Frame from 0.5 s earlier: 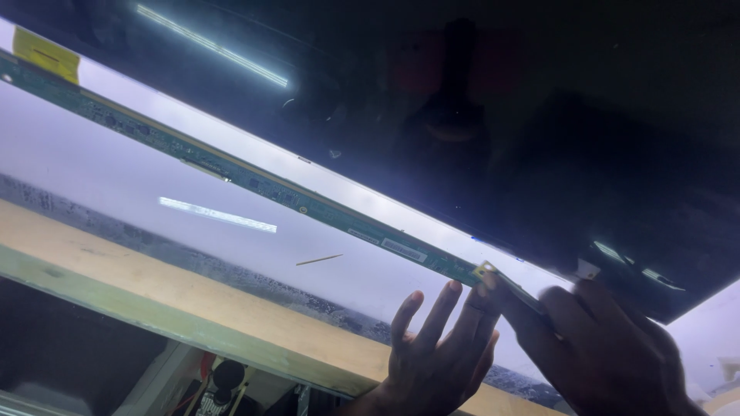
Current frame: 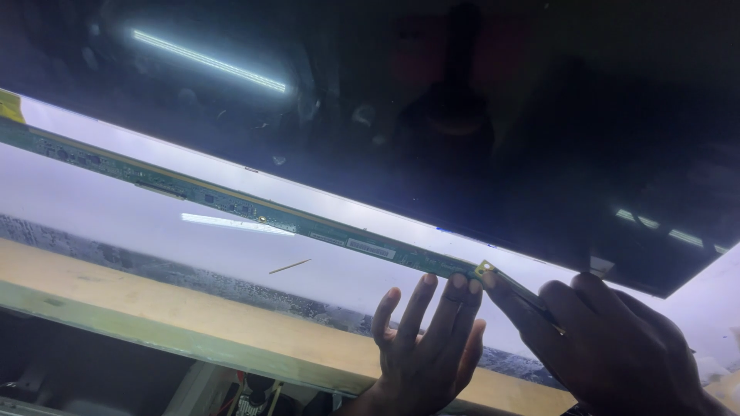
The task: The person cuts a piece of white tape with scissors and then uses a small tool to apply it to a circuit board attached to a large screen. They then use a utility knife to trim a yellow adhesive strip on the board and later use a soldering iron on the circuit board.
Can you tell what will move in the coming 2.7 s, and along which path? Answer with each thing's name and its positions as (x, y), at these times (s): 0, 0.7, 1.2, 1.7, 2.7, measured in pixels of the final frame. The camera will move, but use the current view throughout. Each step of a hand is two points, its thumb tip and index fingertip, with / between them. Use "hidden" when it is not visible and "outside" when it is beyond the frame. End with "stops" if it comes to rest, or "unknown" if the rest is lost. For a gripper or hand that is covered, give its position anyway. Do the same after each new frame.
short green circuit board strip: (527, 297) (522, 294) (513, 291) (528, 369) outside
left hand: (477, 322)/(470, 289) (476, 324)/(470, 290) (476, 322)/(473, 290) (483, 334)/(488, 300) outside
right hand: (523, 326)/(497, 265) (541, 283)/(490, 259) (538, 282)/(484, 257) (542, 372)/(529, 346) outside

